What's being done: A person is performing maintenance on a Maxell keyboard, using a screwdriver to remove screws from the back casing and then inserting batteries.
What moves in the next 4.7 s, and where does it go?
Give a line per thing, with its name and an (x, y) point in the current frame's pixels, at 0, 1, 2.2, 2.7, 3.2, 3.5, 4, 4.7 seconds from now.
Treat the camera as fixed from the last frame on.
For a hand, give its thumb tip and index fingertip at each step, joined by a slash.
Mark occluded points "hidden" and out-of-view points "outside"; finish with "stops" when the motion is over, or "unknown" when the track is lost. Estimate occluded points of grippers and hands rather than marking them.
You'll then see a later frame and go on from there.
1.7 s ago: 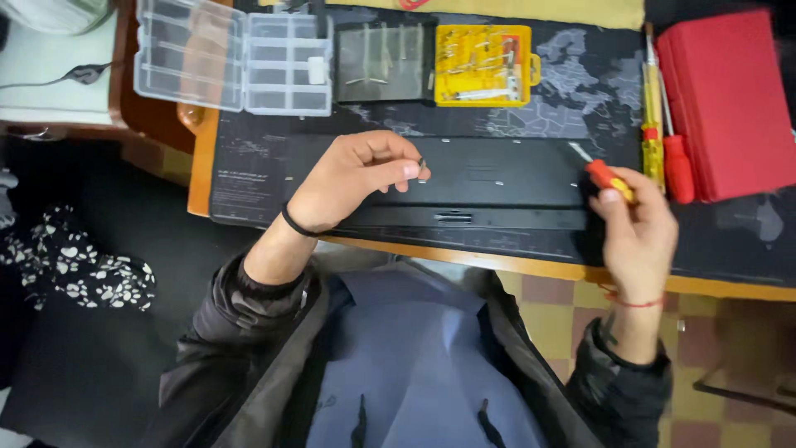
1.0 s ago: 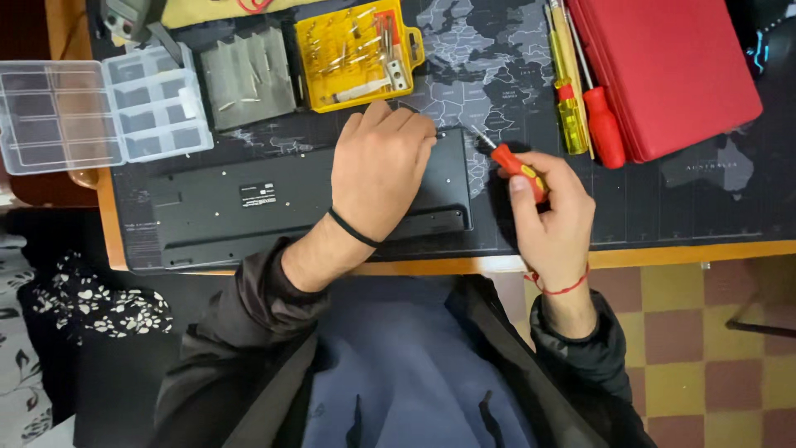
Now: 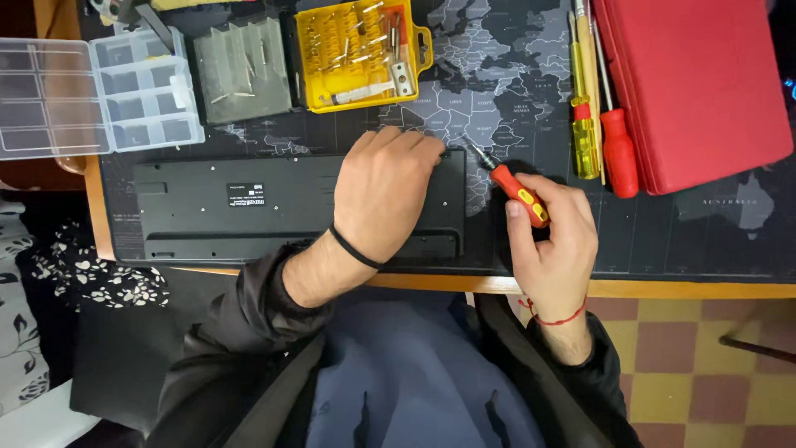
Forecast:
small red and yellow screwdriver: (512, 188) (517, 186) (513, 174) (483, 126) (505, 126) stops
left hand: (430, 157)/(434, 155) (426, 152)/(435, 142) (415, 181)/(421, 147) (379, 271)/(380, 187) (383, 268)/(379, 180) (381, 266)/(376, 172) (382, 265)/(372, 169) (357, 249)/(348, 172)
right hand: (514, 201)/(520, 177) (515, 198)/(520, 176) (504, 195)/(517, 171) (479, 149)/(480, 127) (441, 168)/(439, 165) (436, 167)/(433, 164) (439, 169)/(429, 168) (428, 235)/(426, 228)

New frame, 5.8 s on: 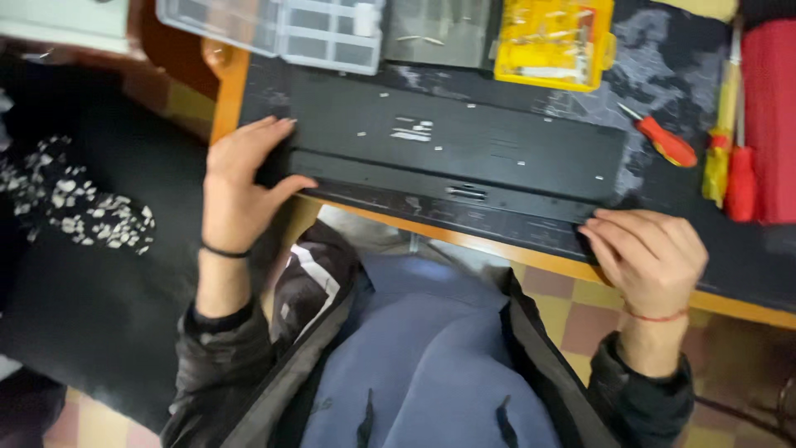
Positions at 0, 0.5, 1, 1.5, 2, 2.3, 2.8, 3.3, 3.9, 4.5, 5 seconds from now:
left hand: (317, 183)/(289, 127) (334, 178)/(311, 131) (330, 178)/(308, 132) (345, 135)/(329, 91) (365, 140)/(330, 94) (358, 151)/(333, 88) (491, 215)/(507, 177) (484, 205)/(500, 175) (487, 204)/(504, 176) (486, 207)/(499, 176) (376, 187)/(380, 152)
right hand: (582, 221)/(590, 224) (369, 197)/(353, 172) (365, 177)/(340, 169) (371, 208)/(366, 173) (418, 199)/(413, 176) (411, 192)/(403, 170) (606, 154)/(600, 136) (624, 149)/(622, 140) (625, 146)/(627, 138) (624, 152)/(628, 141) (580, 198)/(577, 184)

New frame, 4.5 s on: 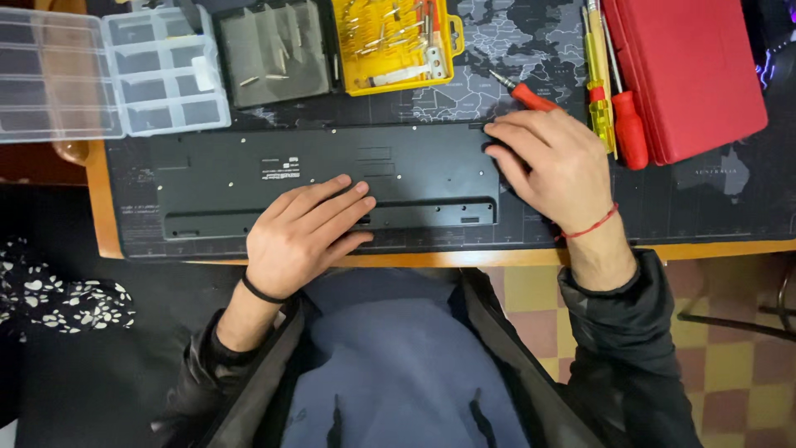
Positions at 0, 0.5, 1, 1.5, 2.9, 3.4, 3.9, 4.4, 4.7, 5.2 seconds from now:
blue and silver battery: hidden hidden hidden hidden (161, 43) (161, 43) (172, 39) (183, 36) (203, 67) (314, 177)
black plastic battery cover: hidden hidden hidden hidden (261, 142) (292, 158) stops
left hand: (372, 231)/(371, 199) (262, 240)/(249, 207) (228, 241)/(219, 210) (177, 184)/(164, 129) (139, 153)/(145, 135) (135, 60)/(145, 56) (195, 47)/(198, 46) (189, 46)/(183, 30) (201, 71)/(197, 34) (316, 181)/(318, 156)
right hand: (487, 142)/(488, 130) (454, 201)/(446, 188) (372, 207)/(362, 194) (235, 77)/(227, 70) (275, 146)/(265, 154) (304, 177)/(301, 173) (327, 164)/(315, 158) (320, 162)/(309, 156) (319, 132)/(302, 125) (342, 195)/(332, 177)

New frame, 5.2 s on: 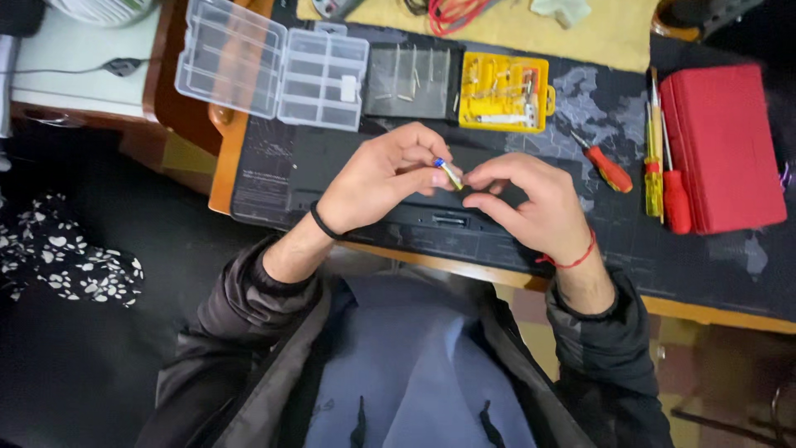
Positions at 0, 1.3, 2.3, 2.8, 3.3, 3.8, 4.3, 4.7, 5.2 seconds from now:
blue and silver battery: (449, 173) (475, 199) (452, 212) (449, 213) stops
black plastic battery cover: (409, 162) (409, 162) (409, 162) (409, 162) (409, 162) (409, 162) (416, 166) (457, 178) (465, 198)
left hand: (447, 178)/(451, 160) (412, 191)/(413, 180) (426, 229)/(422, 192) (425, 225)/(421, 197) (425, 224)/(422, 198) (424, 226)/(420, 200) (399, 154)/(422, 150) (441, 186)/(447, 164) (447, 198)/(458, 179)
right hand: (464, 193)/(467, 176) (477, 199)/(482, 194) (459, 216)/(462, 214) (470, 216)/(461, 214) (467, 207)/(470, 218) (459, 218)/(468, 196) (484, 207)/(490, 211) (485, 192)/(483, 178) (477, 200)/(479, 183)

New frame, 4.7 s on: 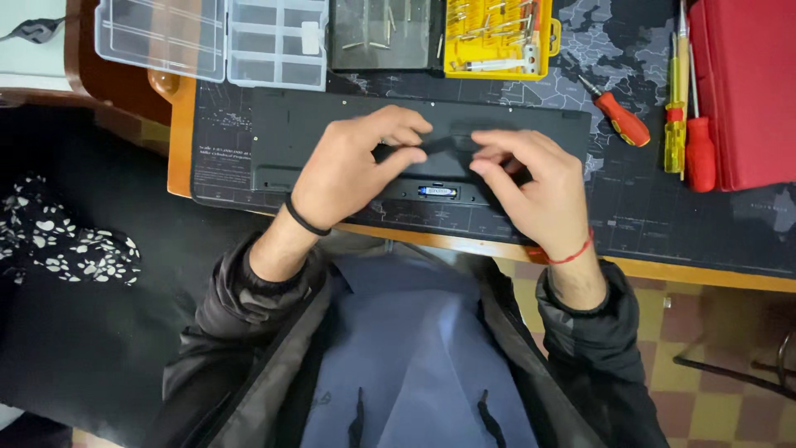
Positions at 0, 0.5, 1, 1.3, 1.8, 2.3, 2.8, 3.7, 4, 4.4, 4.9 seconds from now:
black plastic battery cover: (442, 144) (451, 168) (442, 186) (440, 189) (440, 189) (442, 190) (437, 192) stops
left hand: (424, 155)/(429, 129) (430, 170)/(442, 146) (422, 185)/(432, 181) (425, 183)/(432, 183) (422, 199)/(421, 191) (412, 195)/(429, 189) (421, 192)/(419, 186) (392, 202)/(403, 184) (349, 197)/(358, 185) (291, 185)/(298, 184) (281, 195)/(275, 185)
right hand: (476, 160)/(472, 143) (466, 169)/(469, 149) (460, 186)/(455, 185) (457, 189)/(456, 187) (462, 197)/(461, 192) (460, 197)/(457, 192) (460, 201)/(453, 192) (450, 202)/(440, 186) (474, 202)/(466, 195) (504, 201)/(504, 203) (509, 212)/(528, 208)

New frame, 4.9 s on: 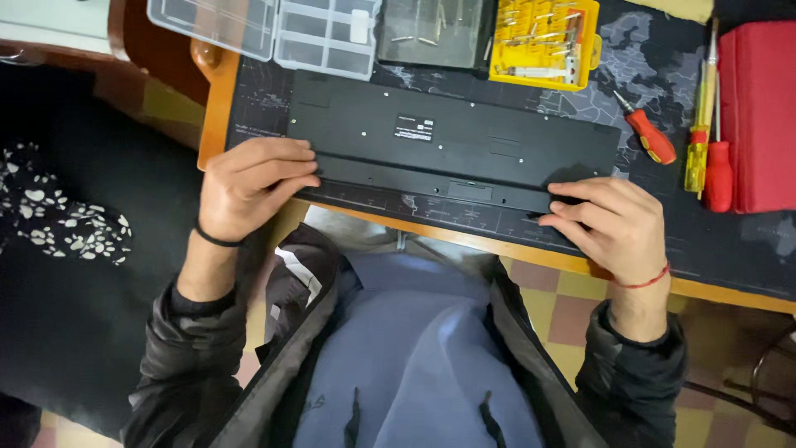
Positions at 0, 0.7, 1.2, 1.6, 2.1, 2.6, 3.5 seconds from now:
black Maxell keyboard: (450, 144) (450, 144) (450, 144) (453, 159) (475, 125) (464, 146) (477, 156)
left hand: (318, 181)/(314, 170) (366, 187)/(369, 187) (356, 201)/(360, 128) (311, 206)/(322, 152) (307, 126)/(300, 83) (327, 108)/(299, 76) (339, 105)/(332, 85)
right hand: (539, 218)/(558, 215) (574, 219)/(575, 212) (558, 238)/(573, 191) (561, 236)/(566, 193) (662, 167)/(672, 136) (650, 135)/(653, 124) (657, 167)/(670, 151)

